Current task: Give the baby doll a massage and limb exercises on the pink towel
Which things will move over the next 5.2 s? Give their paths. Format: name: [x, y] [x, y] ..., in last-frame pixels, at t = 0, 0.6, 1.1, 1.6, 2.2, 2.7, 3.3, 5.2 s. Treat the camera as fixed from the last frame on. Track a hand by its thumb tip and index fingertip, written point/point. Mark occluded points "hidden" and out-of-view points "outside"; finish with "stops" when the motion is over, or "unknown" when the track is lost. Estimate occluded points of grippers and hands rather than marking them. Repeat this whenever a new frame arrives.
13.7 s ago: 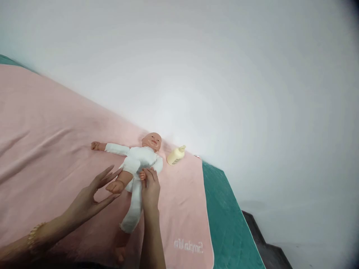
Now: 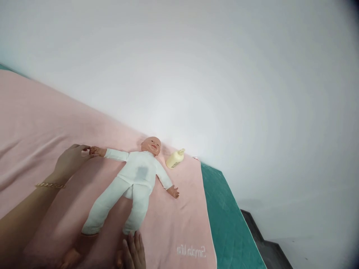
left hand: [96, 152]/[91, 151] [124, 162]/[125, 158] [128, 180]/[136, 177] [110, 159]/[108, 152] [93, 156]/[90, 154] [124, 163]/[122, 152] [129, 179]/[135, 175] [131, 179]/[136, 178]
right hand: [115, 263]/[124, 243] [137, 221]/[146, 198] [145, 191]/[152, 174] [134, 226]/[143, 204] [113, 258]/[115, 242] [128, 229]/[146, 202] [140, 199]/[149, 178] [135, 208]/[140, 189]

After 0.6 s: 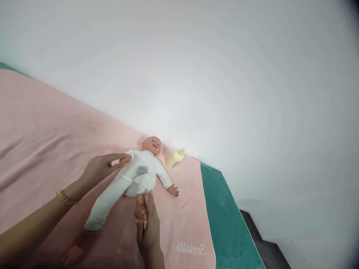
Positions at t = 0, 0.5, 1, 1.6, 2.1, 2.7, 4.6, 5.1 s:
left hand: [125, 161]/[126, 157] [129, 179]/[136, 176] [111, 158]/[109, 151] [94, 155]/[92, 153] [125, 162]/[123, 151] [130, 177]/[136, 174] [131, 178]/[137, 177] [122, 165]/[123, 159]
right hand: [137, 219]/[147, 196] [146, 189]/[152, 173] [135, 223]/[144, 202] [114, 255]/[116, 239] [129, 226]/[147, 200] [140, 197]/[150, 177] [135, 206]/[141, 187] [128, 230]/[133, 211]

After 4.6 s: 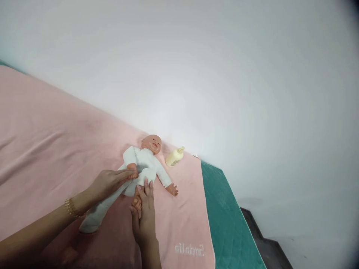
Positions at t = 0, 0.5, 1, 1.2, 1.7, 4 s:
left hand: [128, 177]/[134, 176] [118, 163]/[120, 157] [96, 150]/[92, 147] [98, 151]/[93, 147] [127, 169]/[129, 163] [106, 158]/[106, 154]
right hand: [132, 206]/[138, 187] [124, 232]/[129, 211] [115, 262]/[115, 245] [118, 258]/[119, 238] [144, 212]/[151, 191] unknown

